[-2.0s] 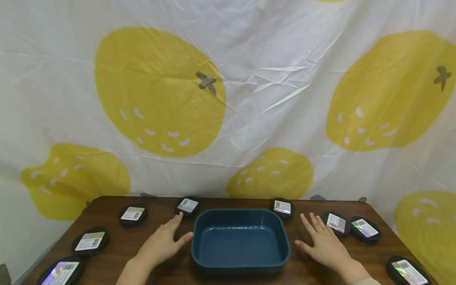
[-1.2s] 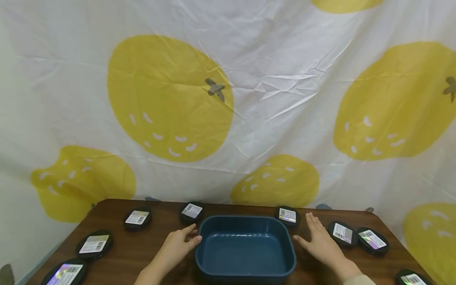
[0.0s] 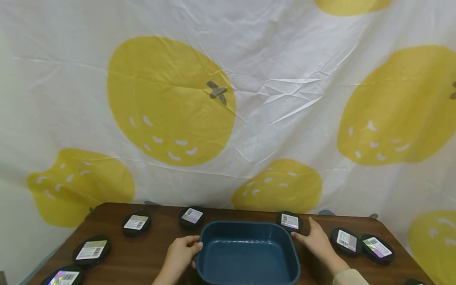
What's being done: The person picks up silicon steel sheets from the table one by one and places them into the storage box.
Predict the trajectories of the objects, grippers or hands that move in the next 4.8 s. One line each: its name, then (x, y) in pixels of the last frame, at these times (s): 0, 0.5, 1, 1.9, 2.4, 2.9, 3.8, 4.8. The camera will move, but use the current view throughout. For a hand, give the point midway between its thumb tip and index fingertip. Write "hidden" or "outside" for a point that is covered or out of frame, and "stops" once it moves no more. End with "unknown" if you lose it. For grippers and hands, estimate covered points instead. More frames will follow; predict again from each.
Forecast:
round black disc with barcode label: (289, 222) (289, 222) (289, 221) (290, 219) (300, 219) (303, 222) (293, 225) (281, 233)
right hand: (293, 219) (284, 216) (283, 216) (282, 215) (292, 214) (294, 217) (286, 221) (275, 228)

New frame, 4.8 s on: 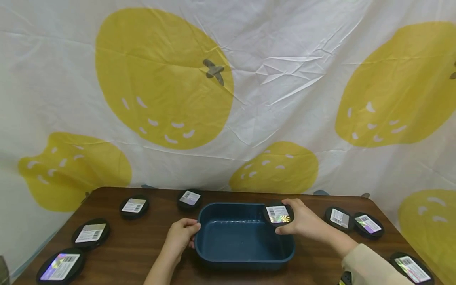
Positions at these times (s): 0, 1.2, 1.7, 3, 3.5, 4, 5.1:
round black disc with barcode label: (278, 215) (263, 233) (259, 237) stops
right hand: (271, 210) (258, 227) (255, 231) (256, 236) (253, 226) (254, 220) (276, 224)

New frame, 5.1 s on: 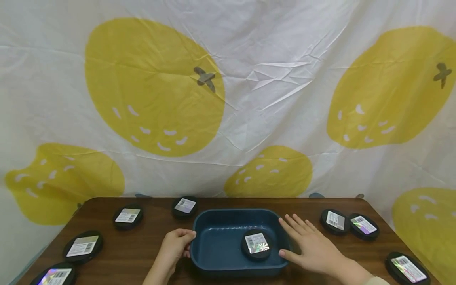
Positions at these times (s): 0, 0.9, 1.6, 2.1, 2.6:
right hand: (272, 228) (291, 230) (309, 232) (323, 234) (348, 233)

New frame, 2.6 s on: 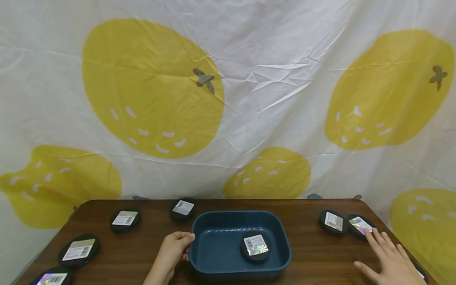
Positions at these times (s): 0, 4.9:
round black disc with barcode label: (420, 272) (396, 264)
right hand: (346, 234) (381, 258)

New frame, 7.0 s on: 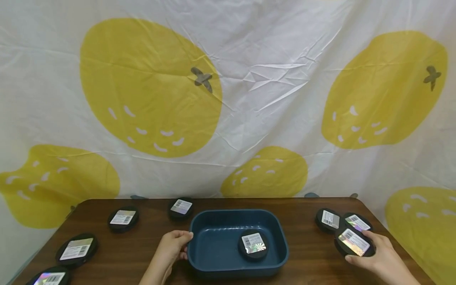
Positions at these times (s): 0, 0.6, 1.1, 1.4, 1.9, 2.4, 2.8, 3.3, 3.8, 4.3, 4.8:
round black disc with barcode label: (354, 243) (343, 238) (332, 234) (327, 232) (317, 230) (302, 230) (291, 228) (273, 230) (268, 227) (262, 230) (255, 234)
right hand: (343, 235) (332, 232) (323, 229) (317, 227) (307, 224) (293, 224) (283, 222) (268, 224) (263, 222) (257, 226) (252, 229)

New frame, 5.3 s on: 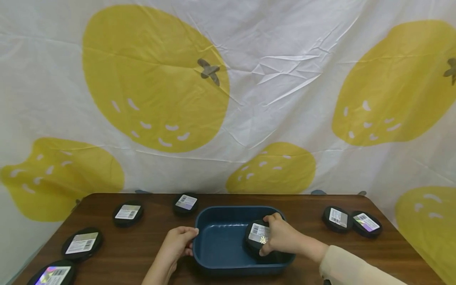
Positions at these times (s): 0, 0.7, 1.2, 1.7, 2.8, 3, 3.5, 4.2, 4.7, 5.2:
right hand: (256, 229) (256, 231) (256, 227) (257, 220) (286, 225) (292, 227) (308, 230) (336, 227) (352, 224) (359, 221)

